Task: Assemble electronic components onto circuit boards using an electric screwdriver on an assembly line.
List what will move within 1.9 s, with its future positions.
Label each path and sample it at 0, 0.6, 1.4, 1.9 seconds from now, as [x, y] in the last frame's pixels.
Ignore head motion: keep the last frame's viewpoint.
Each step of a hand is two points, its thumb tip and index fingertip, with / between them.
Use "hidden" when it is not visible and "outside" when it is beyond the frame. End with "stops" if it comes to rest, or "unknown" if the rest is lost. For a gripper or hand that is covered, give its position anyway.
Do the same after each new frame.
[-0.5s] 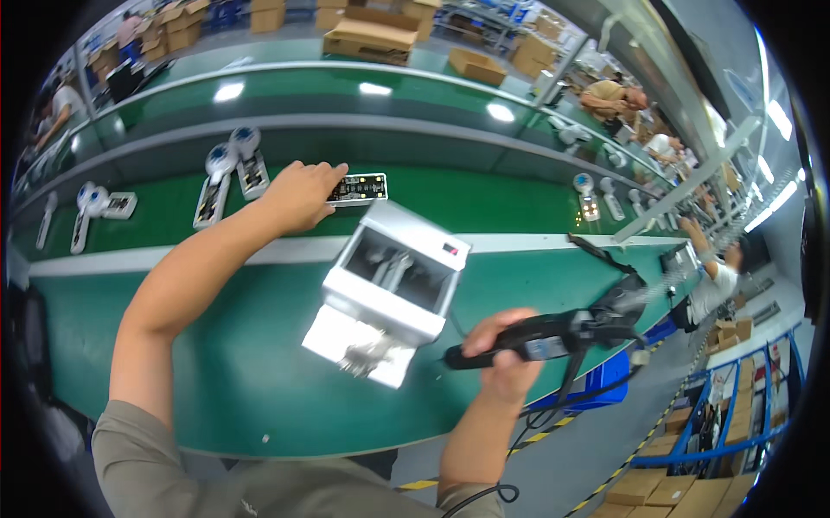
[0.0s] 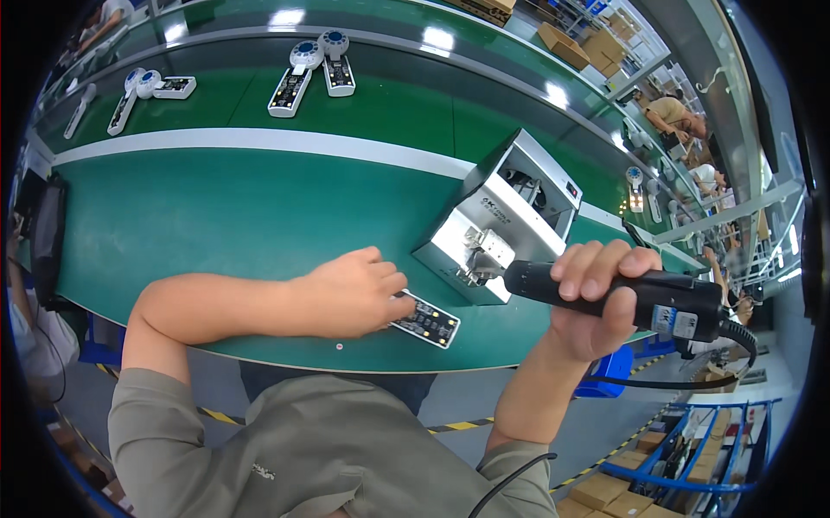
black electric screwdriver: [616, 295] [540, 297] [525, 294] [580, 296]
right hand: [625, 304]/[636, 261] [538, 304]/[551, 252] [508, 299]/[529, 256] [580, 285]/[596, 249]

